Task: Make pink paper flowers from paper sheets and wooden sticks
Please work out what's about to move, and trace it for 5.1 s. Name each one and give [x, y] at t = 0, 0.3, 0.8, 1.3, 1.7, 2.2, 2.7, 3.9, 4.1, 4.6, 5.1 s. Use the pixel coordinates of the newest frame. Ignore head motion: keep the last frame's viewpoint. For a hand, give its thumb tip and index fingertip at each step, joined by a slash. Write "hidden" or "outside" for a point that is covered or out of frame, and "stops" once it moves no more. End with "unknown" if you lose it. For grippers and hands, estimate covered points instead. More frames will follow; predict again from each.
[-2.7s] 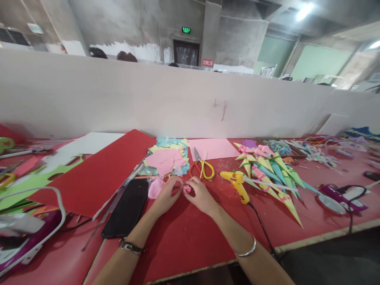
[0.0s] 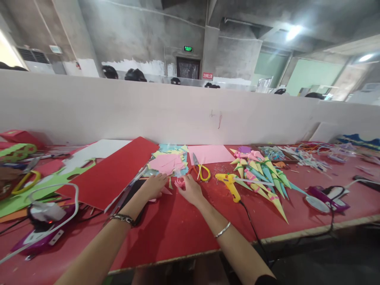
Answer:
pink paper flower on a wooden stick: [180, 183] [182, 177] [185, 177] stops
pink paper petal piece: hidden [169, 169] [176, 183] [182, 185] [185, 191] [187, 203] [185, 206] [189, 216] [188, 215] [189, 213] [174, 208]
left hand: [158, 191]/[169, 183] [164, 182]/[167, 181] [173, 179]/[172, 185] unknown
right hand: [179, 187]/[180, 178] [182, 182]/[186, 167] [179, 191]/[178, 186] [187, 190]/[184, 193] [195, 195]/[198, 201] [191, 206]/[196, 211] [189, 205]/[189, 205] [182, 232]/[179, 206] [182, 232]/[177, 210] [186, 225]/[180, 214] [184, 210]/[182, 212]

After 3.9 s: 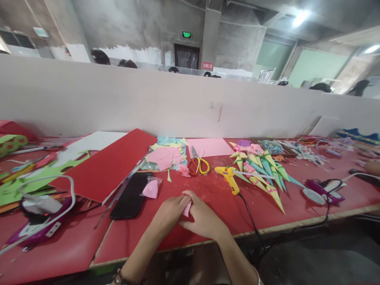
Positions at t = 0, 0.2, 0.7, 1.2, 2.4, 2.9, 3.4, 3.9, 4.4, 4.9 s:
pink paper petal piece: [187, 208] [186, 207] [187, 206] [172, 201] [172, 196] [173, 185] [173, 186] stops
yellow hot glue gun: [227, 175] [227, 175] [227, 175] [227, 175] [227, 174] [226, 168] [200, 184] [196, 184] [196, 184] [198, 179]
left hand: [181, 207]/[188, 207] [181, 207]/[187, 206] [181, 205]/[188, 205] [172, 205]/[176, 201] [175, 196]/[174, 200] [171, 184]/[172, 187] [170, 184]/[174, 184] [171, 183]/[174, 186] [170, 183]/[173, 183] [170, 186]/[174, 182]
right hand: [180, 224]/[177, 199] [180, 224]/[175, 203] [185, 218]/[178, 207] [182, 203]/[180, 206] [230, 185]/[233, 179] [225, 177]/[227, 174] [198, 196]/[205, 188] [198, 197]/[201, 191] [203, 197]/[203, 191] [209, 189]/[206, 180]

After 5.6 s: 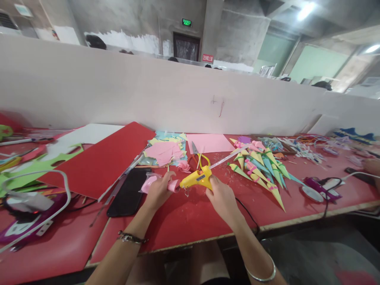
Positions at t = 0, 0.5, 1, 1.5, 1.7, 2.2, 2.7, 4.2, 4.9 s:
pink paper petal piece: [173, 186] [173, 188] [176, 188] [177, 186] [177, 186] [177, 187] [176, 188] [174, 178] [175, 180]
yellow hot glue gun: [198, 178] [197, 178] [197, 175] [197, 172] [197, 173] [196, 172] [193, 173] [230, 171] [230, 174]
left hand: [173, 184]/[174, 177] [179, 190]/[179, 183] [177, 192]/[181, 183] [177, 192]/[182, 183] [177, 192]/[182, 184] [179, 192]/[183, 182] [179, 193]/[184, 183] [173, 183]/[175, 173] [171, 186]/[176, 183]
right hand: [210, 188]/[207, 181] [203, 188]/[205, 179] [210, 182]/[206, 175] [209, 181]/[206, 171] [204, 182]/[206, 172] [206, 182]/[204, 171] [205, 184]/[202, 172] [232, 179]/[233, 176] [202, 174]/[197, 170]

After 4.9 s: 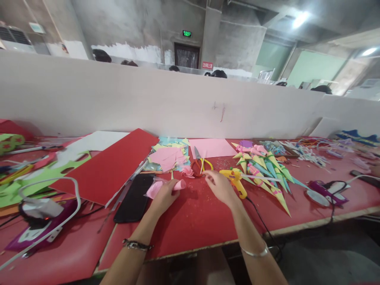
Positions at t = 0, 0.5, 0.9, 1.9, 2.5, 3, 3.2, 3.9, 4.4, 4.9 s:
pink paper flower on a wooden stick: [188, 171] [188, 172] [181, 171] [179, 175] [178, 176] [179, 176] [179, 177] [180, 178] [182, 181] [182, 181]
left hand: [176, 191]/[180, 188] [176, 196]/[182, 186] [180, 184]/[176, 176] [178, 182]/[177, 175] [180, 181]/[180, 178] stops
right hand: [206, 179]/[201, 175] [190, 170]/[187, 170] [187, 171]/[183, 173] [182, 178]/[180, 170] [182, 178]/[174, 170] [179, 184]/[173, 178] [176, 189]/[172, 178] [179, 183]/[174, 179] stops

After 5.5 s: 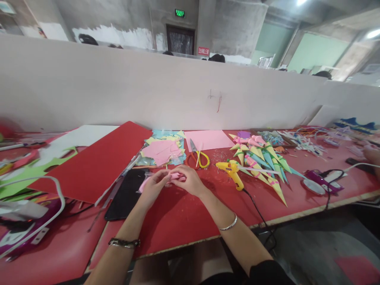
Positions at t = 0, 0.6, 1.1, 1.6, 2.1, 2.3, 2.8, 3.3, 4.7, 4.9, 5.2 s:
pink paper flower on a wooden stick: [175, 176] [176, 175] [184, 165] [187, 163] [185, 164] [183, 167] [181, 169] [179, 170] [176, 170] [175, 171] [167, 169]
pink paper petal piece: [180, 179] [180, 178] [179, 178] [179, 173] [173, 171] [173, 171] [170, 172] [170, 172] [171, 176] [170, 176] [166, 175]
left hand: [172, 176]/[173, 174] [172, 175]/[173, 174] [178, 183]/[177, 174] [174, 178]/[175, 178] [173, 177]/[172, 173] [173, 176]/[172, 173] [171, 176]/[171, 171] [169, 177]/[170, 171] [172, 181]/[174, 172] [172, 181]/[174, 173] [174, 178]/[176, 180]
right hand: [170, 181]/[169, 176] [171, 180]/[169, 177] [180, 167]/[179, 165] [183, 164]/[183, 161] [181, 166]/[181, 162] [179, 168]/[178, 165] [178, 170]/[175, 169] [177, 172]/[175, 170] [177, 171]/[172, 158] [176, 173]/[170, 160] [172, 178]/[175, 156]

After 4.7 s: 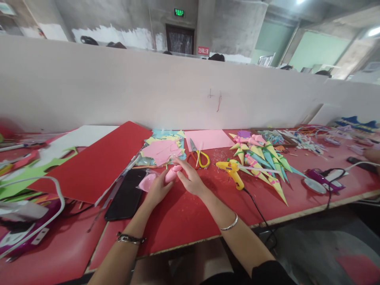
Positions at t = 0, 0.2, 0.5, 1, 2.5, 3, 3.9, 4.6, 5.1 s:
pink paper flower on a wooden stick: [176, 169] [175, 170] [166, 168] [170, 176] [173, 157] [174, 156] [176, 154] [165, 167] [164, 167]
pink paper petal piece: [170, 176] [170, 176] [166, 175] [169, 179] [173, 164] [174, 163] [176, 162] [168, 173] [166, 175]
left hand: [172, 180]/[174, 172] [172, 180]/[174, 173] [174, 177]/[176, 180] [174, 180]/[176, 175] [178, 181]/[177, 184] [176, 180]/[176, 182] [177, 180]/[178, 182] [172, 178]/[173, 177] [174, 179]/[176, 177]
right hand: [177, 171]/[172, 158] [176, 173]/[170, 160] [172, 177]/[175, 155] [168, 184]/[166, 173] [174, 174]/[173, 178] [173, 174]/[171, 177] [174, 174]/[176, 179] [169, 189]/[169, 188] [168, 194]/[170, 196]

